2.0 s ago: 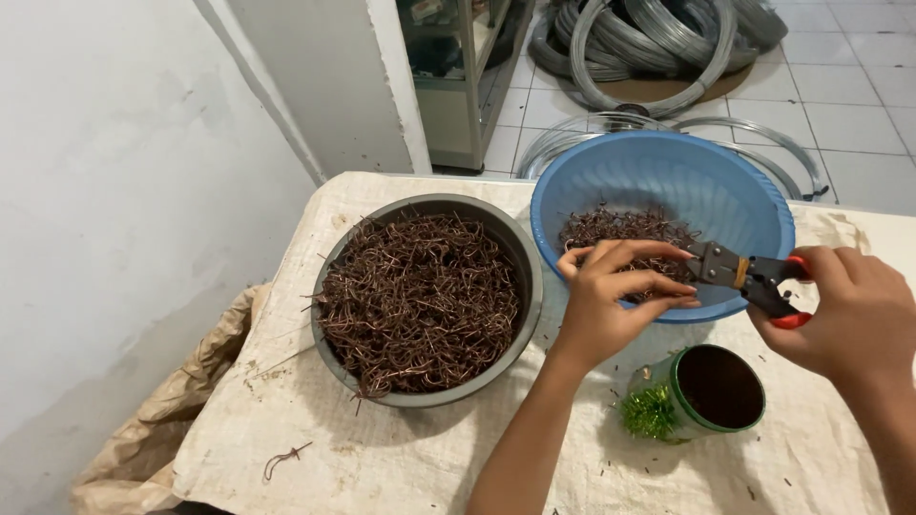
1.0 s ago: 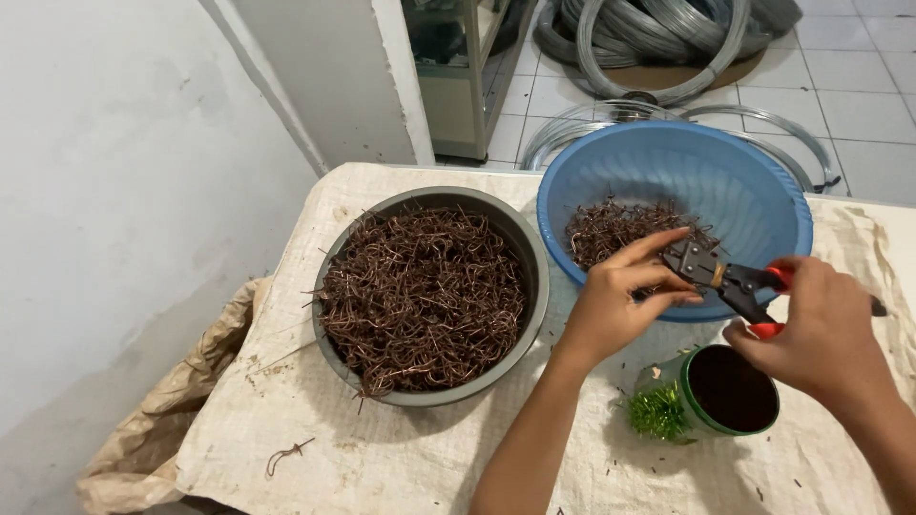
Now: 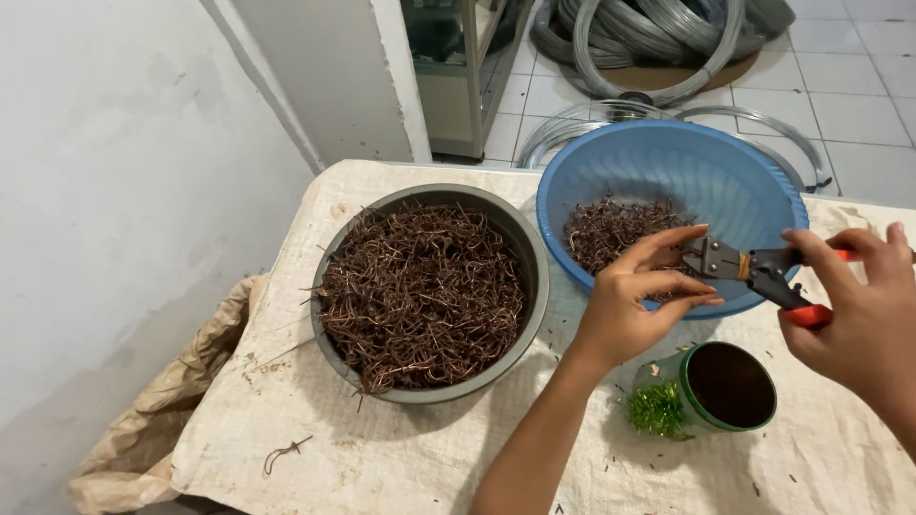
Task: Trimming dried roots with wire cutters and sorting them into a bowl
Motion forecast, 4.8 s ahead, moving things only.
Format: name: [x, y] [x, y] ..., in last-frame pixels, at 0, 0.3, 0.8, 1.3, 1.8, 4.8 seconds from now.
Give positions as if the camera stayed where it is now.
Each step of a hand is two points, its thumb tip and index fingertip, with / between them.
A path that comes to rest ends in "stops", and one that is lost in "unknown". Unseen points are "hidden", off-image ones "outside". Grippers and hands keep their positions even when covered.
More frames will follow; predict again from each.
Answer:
left hand: [708, 297]/[715, 291] [716, 309]/[719, 297] [717, 305]/[720, 293] [718, 306]/[720, 294] [713, 301]/[716, 288] [445, 221]/[457, 217]
right hand: [793, 312]/[790, 235] [795, 296]/[829, 233] [802, 302]/[846, 246] [803, 304]/[850, 238] [806, 273]/[831, 246] unknown

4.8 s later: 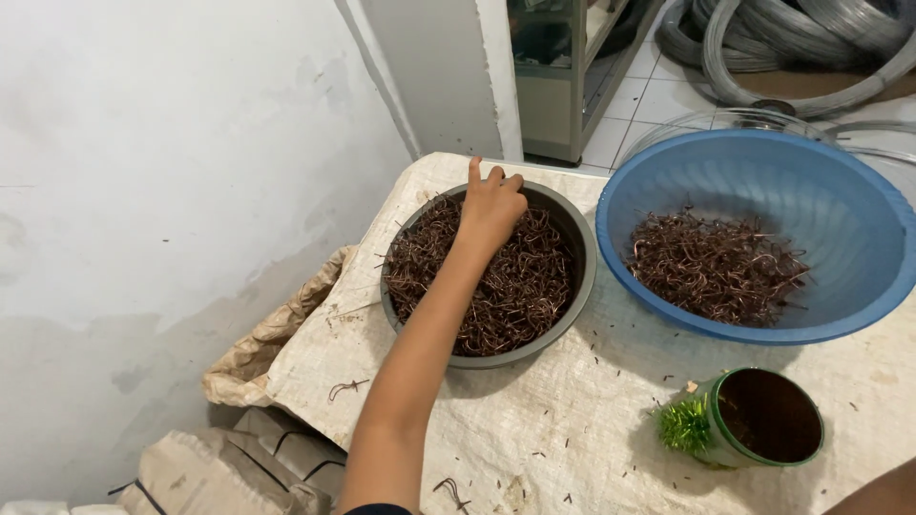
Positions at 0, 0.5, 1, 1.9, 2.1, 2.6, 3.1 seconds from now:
red-handled wire cutters: hidden hidden outside [748, 291] [746, 289] [750, 289] [771, 272]
dried root piece: hidden hidden [619, 205] [658, 232] [656, 233] [647, 233] [662, 233]
left hand: [503, 212]/[515, 209] [539, 213]/[549, 195] [608, 185]/[624, 152] [635, 216]/[650, 202] [638, 218]/[653, 203] [636, 217]/[644, 202] [646, 216]/[662, 211]

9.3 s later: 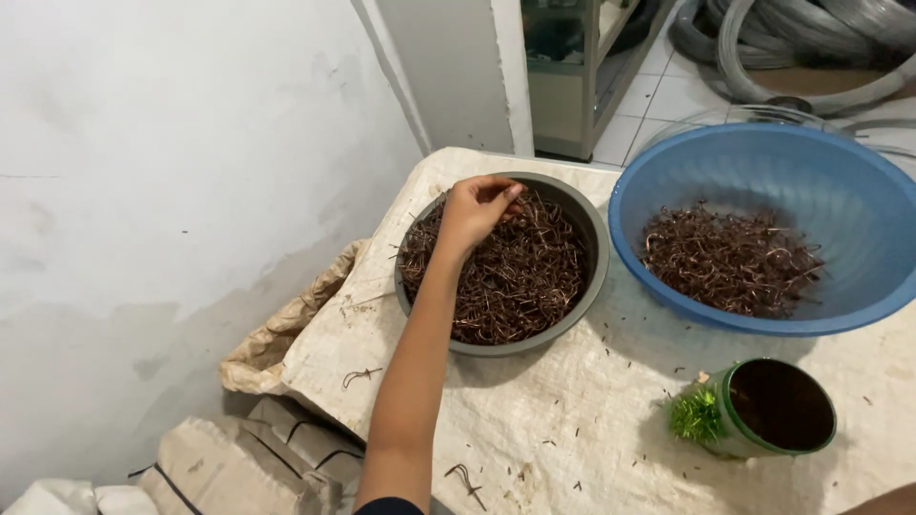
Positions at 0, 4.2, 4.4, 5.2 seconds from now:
red-handled wire cutters: hidden hidden outside [815, 303]
dried root piece: [521, 205] [598, 167] [655, 182] [693, 266]
left hand: [519, 188]/[518, 184] [580, 173]/[584, 169] [628, 204]/[635, 193] [679, 272]/[678, 270]

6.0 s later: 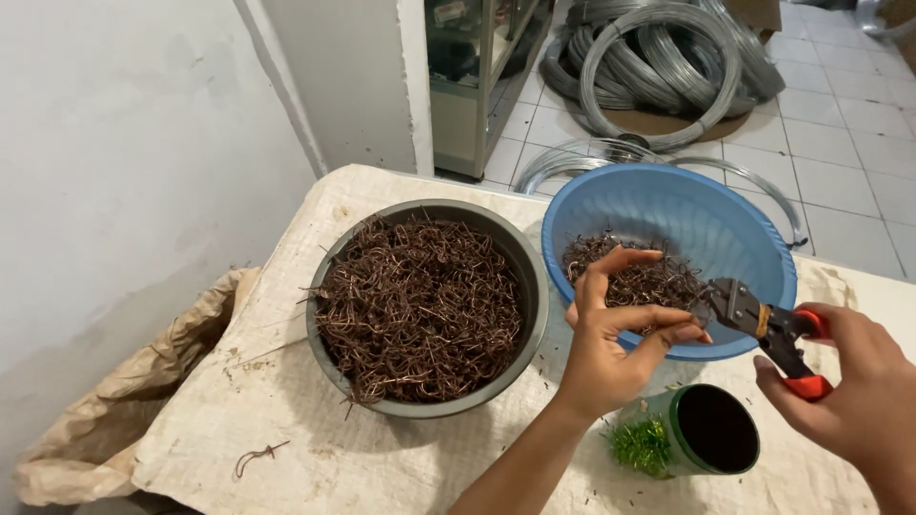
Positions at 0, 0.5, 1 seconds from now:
right hand: [764, 363]/[802, 314] [767, 357]/[796, 316] [786, 360]/[797, 317]

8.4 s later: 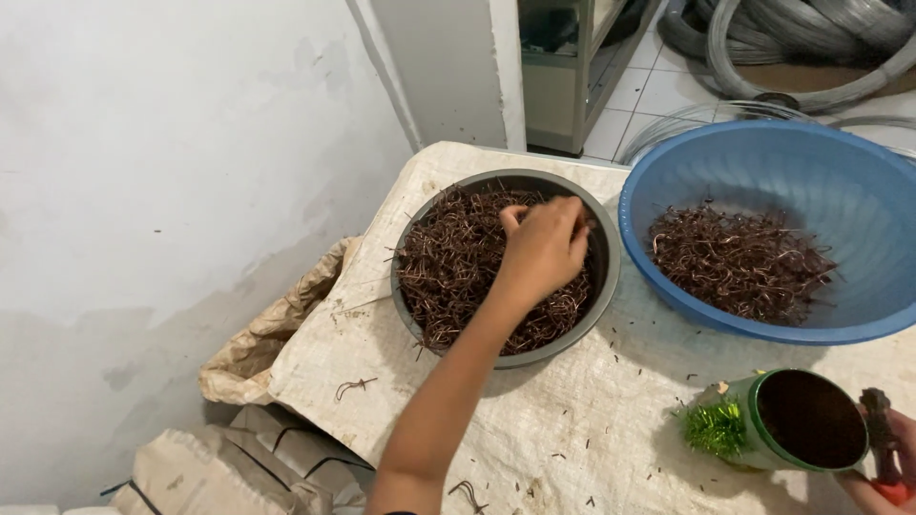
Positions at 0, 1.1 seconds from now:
red-handled wire cutters: [884, 451] [908, 449]
left hand: [584, 236]/[582, 229] [717, 283]/[735, 253]
right hand: [831, 467]/[870, 408] [853, 487]/[868, 440]

